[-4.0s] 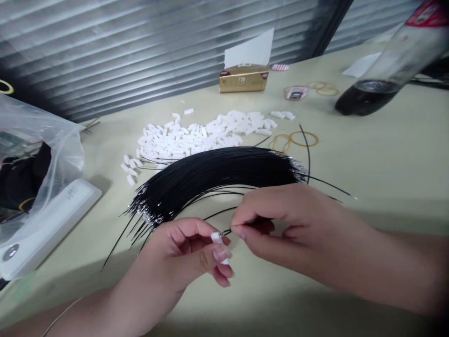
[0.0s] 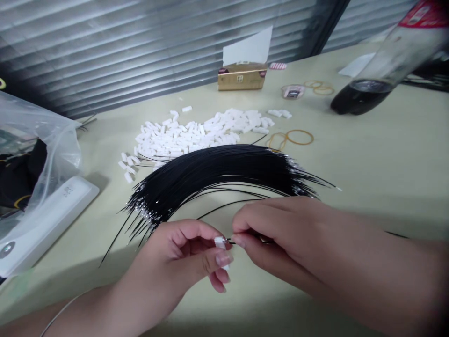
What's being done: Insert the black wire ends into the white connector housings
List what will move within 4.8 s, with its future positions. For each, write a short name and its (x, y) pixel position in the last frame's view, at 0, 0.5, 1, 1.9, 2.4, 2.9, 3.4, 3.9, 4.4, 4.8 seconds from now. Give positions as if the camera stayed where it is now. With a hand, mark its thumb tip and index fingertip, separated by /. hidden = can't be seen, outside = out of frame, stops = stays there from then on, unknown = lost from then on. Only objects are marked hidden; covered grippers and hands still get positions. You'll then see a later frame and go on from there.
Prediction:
white connector housing: (222, 250) (222, 249) (220, 247) (222, 249) (222, 249) (220, 247) (221, 254) (248, 315) (222, 259) (223, 256)
black wire: hidden hidden hidden hidden hidden (262, 235) (285, 260) (315, 291) hidden hidden
black wire: (267, 241) (267, 244) (273, 241) (270, 236) (267, 240) (277, 239) (251, 239) (356, 293) hidden hidden
black wire: (246, 200) (246, 200) (246, 200) (246, 200) (246, 200) (246, 200) (246, 200) (246, 200) (303, 218) (365, 217)
left hand: (241, 252)/(230, 255) (241, 262)/(231, 261) (236, 256)/(226, 253) (242, 259)/(228, 259) (248, 269)/(230, 260) (248, 259)/(227, 257) (246, 270)/(228, 267) (264, 335)/(250, 323) (240, 271)/(232, 272) (243, 260)/(231, 261)
right hand: (243, 232)/(252, 259) (239, 237)/(255, 261) (248, 245)/(260, 267) (249, 241)/(264, 263) (246, 243)/(263, 265) unknown

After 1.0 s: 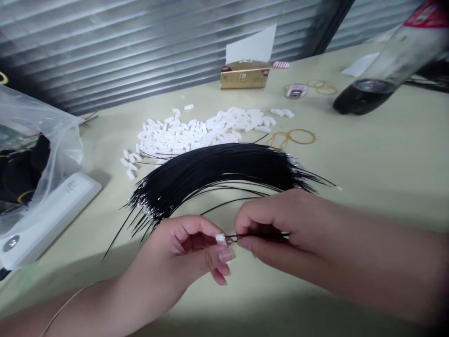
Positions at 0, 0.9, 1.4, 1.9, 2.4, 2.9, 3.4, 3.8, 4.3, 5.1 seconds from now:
white connector housing: (222, 242) (224, 244) (224, 244) (222, 242) (223, 249) (249, 307) (224, 253) (225, 251) (226, 252) (223, 260)
black wire: hidden hidden hidden (263, 230) (286, 255) (315, 285) hidden hidden hidden hidden
black wire: (274, 237) (271, 232) (268, 237) (278, 234) (253, 235) (355, 286) hidden hidden hidden hidden
black wire: (246, 198) (246, 198) (246, 198) (246, 198) (246, 198) (246, 198) (304, 216) (367, 215) (345, 212) hidden
left hand: (237, 251)/(228, 248) (244, 254)/(230, 254) (249, 264)/(232, 255) (250, 254)/(229, 252) (248, 264)/(230, 261) (264, 326)/(251, 315) (242, 265)/(233, 266) (244, 255)/(233, 256) (245, 259)/(231, 257) (248, 270)/(229, 267)

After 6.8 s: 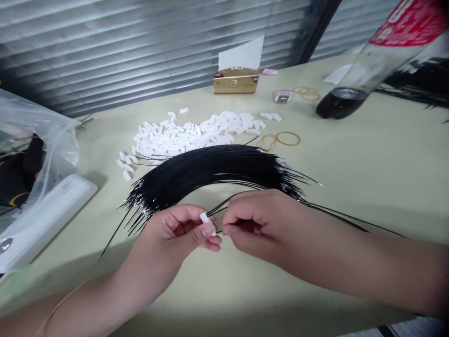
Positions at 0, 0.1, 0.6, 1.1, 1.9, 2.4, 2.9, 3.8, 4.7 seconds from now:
white connector housing: (208, 223) (207, 224) (210, 231) (204, 219) (206, 220) (206, 219) (206, 220) (206, 222) (219, 274)
black wire: (312, 205) (312, 205) (316, 225) hidden hidden hidden hidden hidden hidden
black wire: hidden hidden hidden (272, 205) (269, 201) (266, 211) (263, 210) (255, 220) hidden
left hand: (219, 224)/(215, 232) (219, 226)/(215, 234) (221, 231)/(215, 235) (214, 220)/(211, 220) (215, 218)/(214, 225) (215, 218)/(213, 225) (215, 218)/(213, 225) (218, 224)/(212, 226) (213, 265)/(230, 265)
right hand: (232, 228)/(247, 245) (235, 232)/(253, 249) (169, 192)/(173, 197) (248, 213)/(258, 232) (247, 211)/(258, 227) (247, 215)/(254, 235) (242, 217)/(246, 234) (239, 224)/(235, 241) (230, 257)/(245, 257)

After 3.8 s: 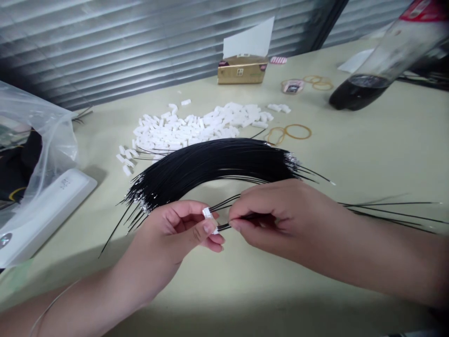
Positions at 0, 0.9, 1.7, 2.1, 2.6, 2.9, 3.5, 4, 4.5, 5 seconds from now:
white connector housing: (210, 220) (225, 277) (204, 238) (208, 237) (209, 233) (212, 235) (212, 234) (212, 237) (213, 237) (211, 231)
black wire: hidden hidden hidden (215, 160) (253, 149) (266, 202) (264, 207) (261, 224) hidden hidden
black wire: hidden hidden hidden hidden hidden hidden hidden hidden (191, 190) (266, 198)
left hand: (223, 222)/(216, 224) (218, 268)/(237, 268) (226, 239)/(211, 233) (228, 236)/(213, 231) (227, 234)/(215, 232) (227, 238)/(219, 234) (226, 237)/(217, 234) (226, 242)/(215, 240) (226, 236)/(213, 234) (225, 231)/(214, 232)
right hand: (245, 222)/(240, 240) (237, 259)/(252, 258) (149, 183)/(156, 186) (178, 166)/(180, 176) (206, 170)/(212, 189) (245, 214)/(254, 231) (247, 214)/(255, 234) (236, 225)/(254, 247) (197, 177)/(202, 187) (246, 212)/(250, 228)

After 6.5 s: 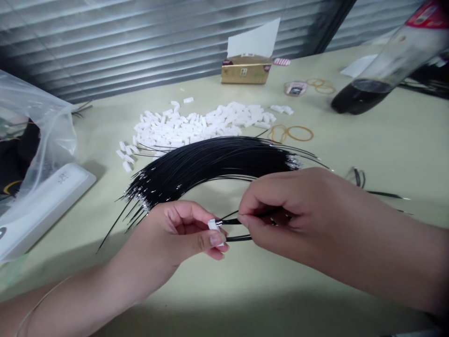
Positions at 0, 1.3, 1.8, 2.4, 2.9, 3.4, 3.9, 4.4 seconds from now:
white connector housing: (215, 231) (215, 238) (210, 229) (215, 226) (214, 224) (214, 224) (214, 225) (211, 221)
black wire: hidden (216, 168) (266, 154) (276, 226) (264, 228) (274, 222) (272, 224) (231, 222)
left hand: (230, 233)/(221, 234) (231, 243)/(217, 238) (226, 229)/(217, 226) (226, 225)/(223, 223) (225, 222)/(221, 219) (225, 222)/(223, 219) (226, 224)/(220, 218) (223, 220)/(219, 218)
right hand: (256, 218)/(258, 238) (202, 177)/(199, 177) (220, 161)/(230, 181) (256, 232)/(266, 251) (254, 227)/(255, 240) (259, 226)/(259, 242) (260, 228)/(261, 246) (249, 225)/(241, 237)

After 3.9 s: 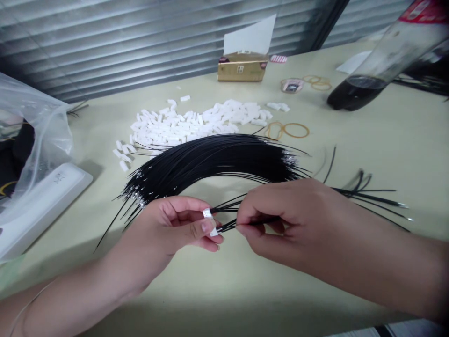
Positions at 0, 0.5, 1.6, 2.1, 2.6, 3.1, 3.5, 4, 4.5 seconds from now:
white connector housing: (210, 222) (207, 218) (207, 220) (207, 218) (207, 218) (207, 220) (215, 232) (210, 226) (207, 218)
black wire: (267, 220) (227, 219) (226, 223) (244, 220) (253, 220) (245, 226) hidden hidden hidden
left hand: (222, 220)/(216, 215) (219, 216)/(215, 215) (218, 218)/(214, 217) (219, 216)/(213, 213) (218, 216)/(212, 211) (220, 220)/(212, 215) (228, 233)/(219, 229) (222, 227)/(215, 224) (218, 216)/(214, 216)
right hand: (256, 224)/(256, 242) (244, 221)/(237, 233) (245, 221)/(238, 231) (230, 220)/(235, 238) (239, 218)/(245, 237) (234, 223)/(230, 243) (232, 203)/(241, 217) (189, 170)/(193, 179) (243, 211)/(246, 230)

